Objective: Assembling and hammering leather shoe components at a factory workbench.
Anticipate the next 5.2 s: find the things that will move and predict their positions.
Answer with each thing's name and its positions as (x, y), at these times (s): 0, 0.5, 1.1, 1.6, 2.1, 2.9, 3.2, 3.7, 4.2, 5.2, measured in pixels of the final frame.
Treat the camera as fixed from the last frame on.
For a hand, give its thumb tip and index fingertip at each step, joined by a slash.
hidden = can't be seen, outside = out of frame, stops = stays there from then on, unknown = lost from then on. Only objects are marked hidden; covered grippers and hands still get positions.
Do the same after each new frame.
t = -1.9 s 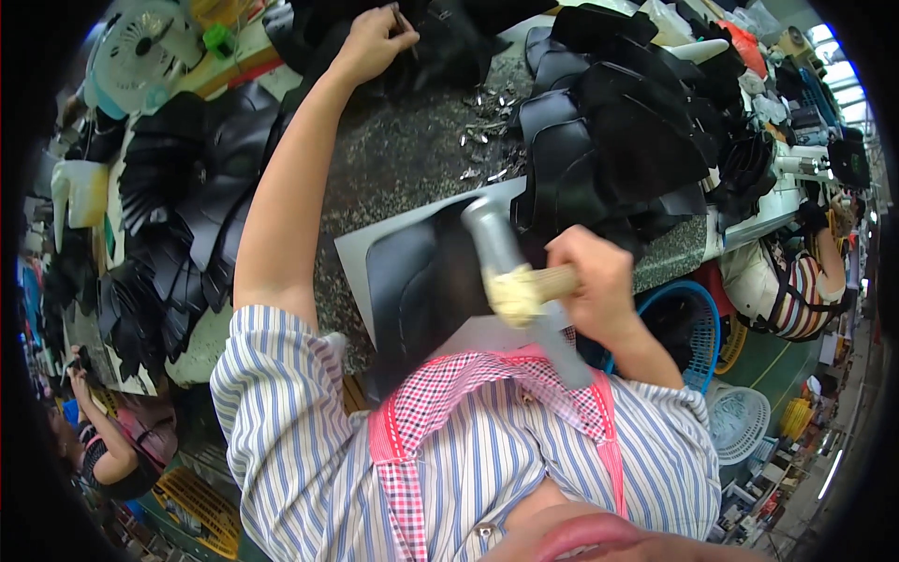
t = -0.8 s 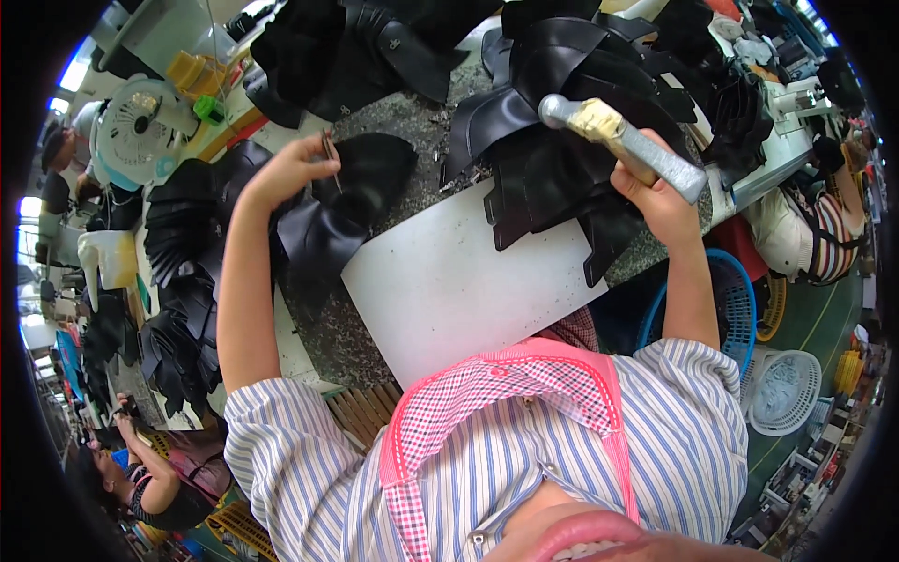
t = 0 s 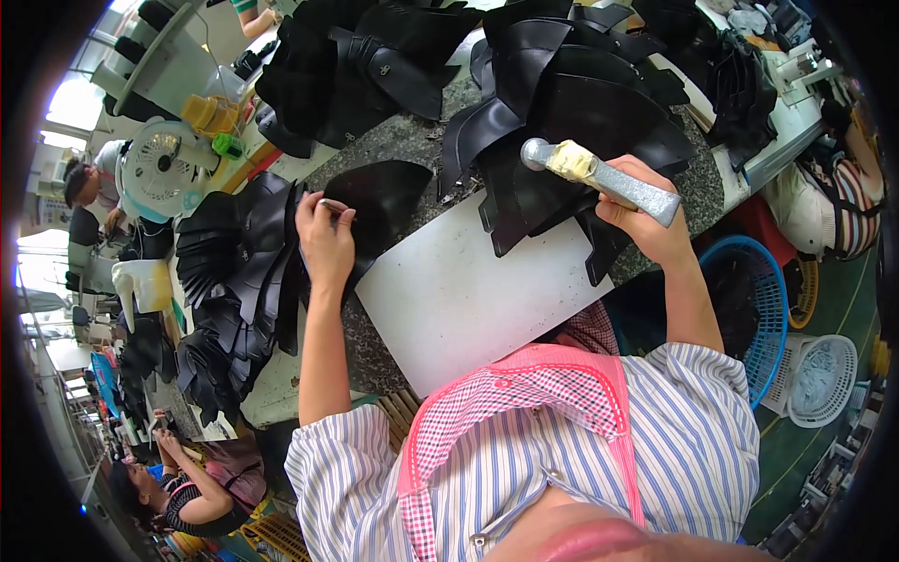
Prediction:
wooden-handled hammer with taped head: (593, 174) (534, 261) (562, 218) (574, 143) (539, 232) (614, 66) (556, 272) (566, 228) (585, 144) (694, 191)
thin metal punch: (334, 207) (430, 267) (438, 247) (443, 243) (380, 208) (429, 261) (426, 257) (440, 237) (440, 234) (322, 221)
black leather shoe upper: (358, 218) (451, 333) (478, 331) (484, 327) (477, 310) (523, 113) (540, 144) stops
black leather shoe upper: hidden (347, 241) (347, 241) (347, 241) (347, 241) (456, 311) (450, 325) (465, 323) (463, 320) (439, 316)
left hand: (346, 212)/(339, 210) (442, 276)/(436, 271) (451, 256)/(449, 254) (454, 257)/(453, 254) (391, 207)/(396, 205) (441, 271)/(434, 269) (442, 263)/(433, 258) (453, 246)/(449, 242) (450, 243)/(449, 243) (328, 219)/(331, 217)
right hand: (598, 211)/(604, 185) (561, 278)/(547, 258) (563, 266)/(561, 257) (542, 216)/(544, 199) (538, 273)/(540, 243) (579, 110)/(589, 87) (560, 292)/(561, 277) (560, 276)/(555, 246) (544, 228)/(543, 207) (696, 211)/(709, 201)

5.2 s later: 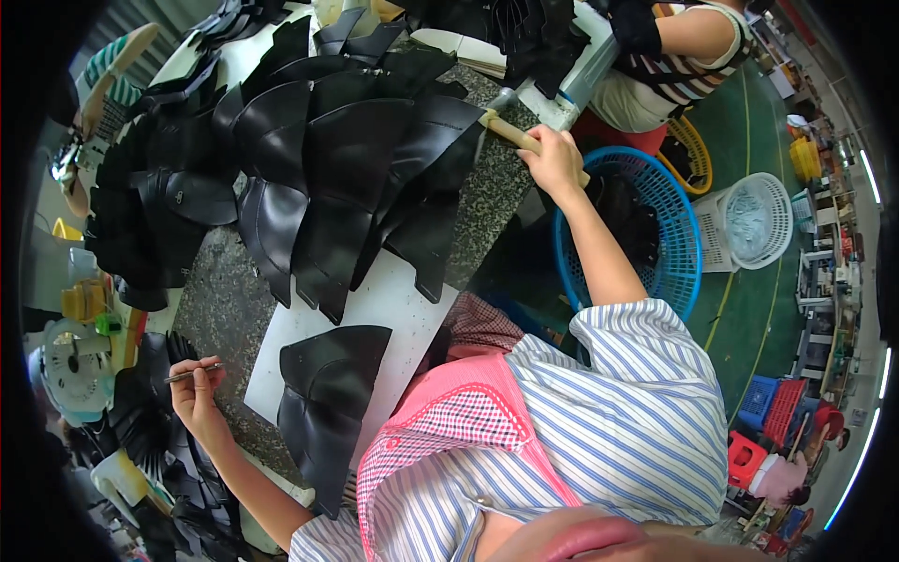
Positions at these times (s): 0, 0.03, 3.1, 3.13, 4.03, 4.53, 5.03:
black leather shoe upper: (330, 396) (330, 396) (311, 384) (301, 376) (352, 182) hidden hidden
stack of black leather uppers: (344, 169) (344, 169) hidden hidden (346, 150) (332, 148) (317, 142)
left hand: (197, 368)/(198, 364) (197, 367)/(199, 363) (330, 444)/(287, 423) (325, 450)/(282, 429) (314, 211)/(254, 150) (358, 242)/(305, 169) (309, 230)/(266, 171)
right hand: (523, 156)/(533, 139) (517, 154)/(526, 137) (337, 342)/(291, 325) (332, 336)/(284, 322) (419, 220)/(447, 164) (367, 209)/(434, 115) (377, 193)/(396, 122)

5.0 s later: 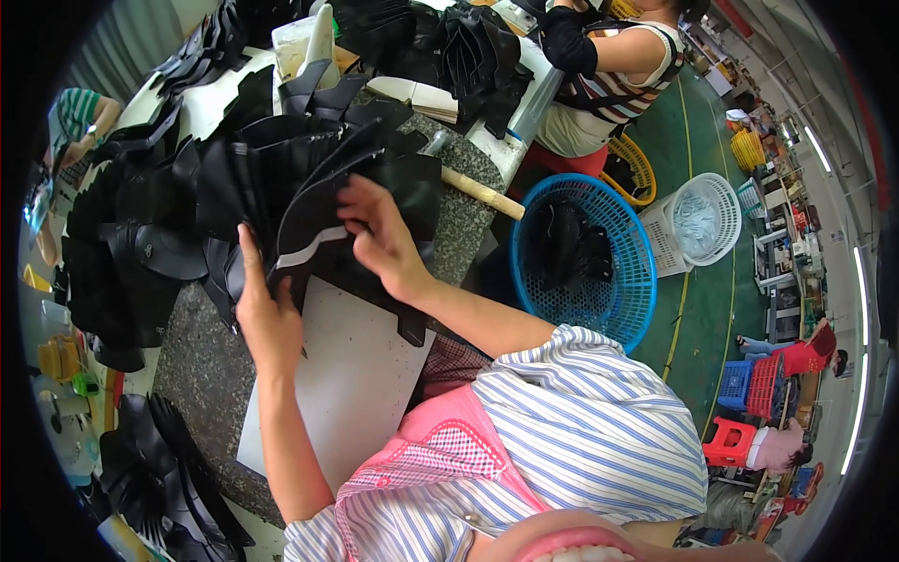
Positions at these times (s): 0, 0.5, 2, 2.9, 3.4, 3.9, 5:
stack of black leather uppers: (288, 197) (205, 377) (173, 468) stops
stack of black leather uppers: hidden (336, 189) (275, 231) (260, 227) (239, 212) (145, 399) (187, 410)
black leather shoe upper: (410, 225) (410, 225) (410, 225) (410, 225) (410, 225) (410, 225) (391, 236)
right hand: (354, 246)/(362, 175) (331, 216)/(335, 165) (309, 204)/(335, 165) (260, 208)/(288, 162) (260, 199)/(264, 154) (68, 271)/(60, 207) (416, 232)/(416, 183)

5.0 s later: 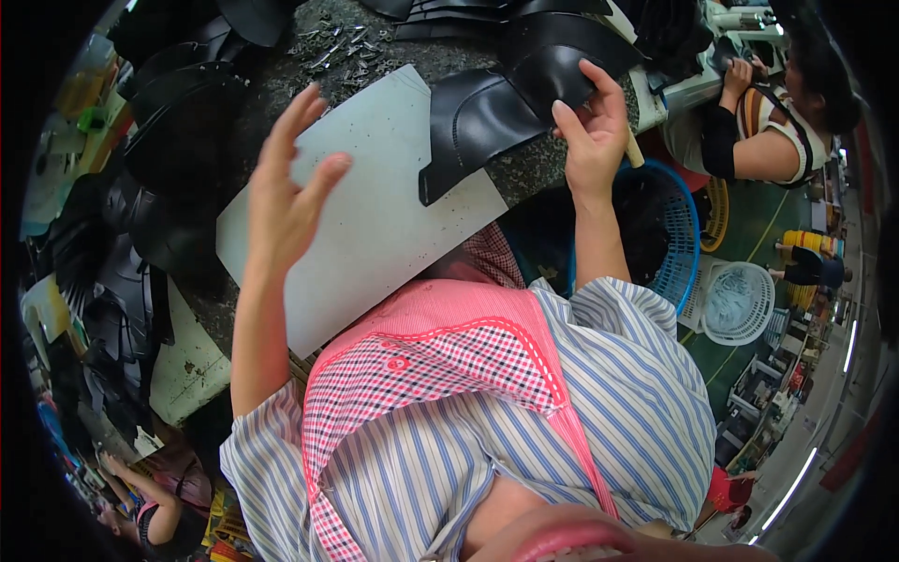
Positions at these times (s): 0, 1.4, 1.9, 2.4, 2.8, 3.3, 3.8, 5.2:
black leather shoe upper: (520, 98) (504, 29) stops
small metal ornament: hidden (309, 97) (304, 112) (374, 172) (415, 142) (442, 126) (386, 212) (216, 192)
black leather shoe upper: hidden (205, 228) (205, 228) (205, 228) (205, 228) (205, 228) (205, 228) (235, 242)
left hand: (338, 154)/(300, 89) (262, 211)/(249, 193) (295, 187)/(288, 158) (367, 176)/(362, 181) (416, 172)/(411, 172) (419, 164)/(403, 129) (390, 231)/(376, 203) (213, 210)/(189, 194)
right hand: (555, 108)/(585, 68) (323, 94)/(319, 85) (303, 103)/(305, 96) (388, 179)/(394, 166) (445, 190)/(448, 180) (447, 144)/(442, 129) (397, 216)/(391, 202) (228, 195)/(213, 180)

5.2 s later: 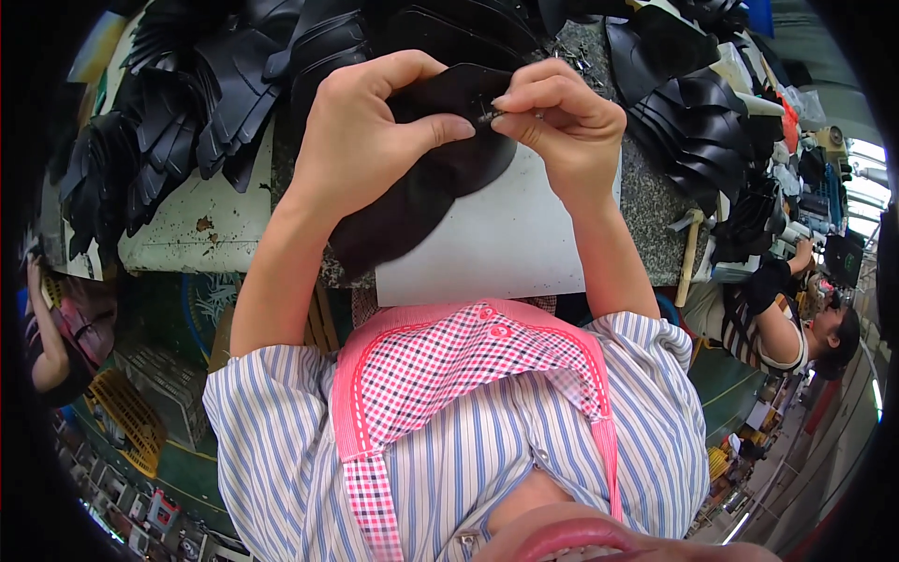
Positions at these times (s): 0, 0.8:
small metal ornament: (487, 115) (516, 152)
black leather shoe upper: (428, 162) (466, 197)
left hand: (460, 122)/(449, 84) (504, 165)/(504, 137)
right hand: (492, 128)/(502, 107) (518, 159)/(526, 145)

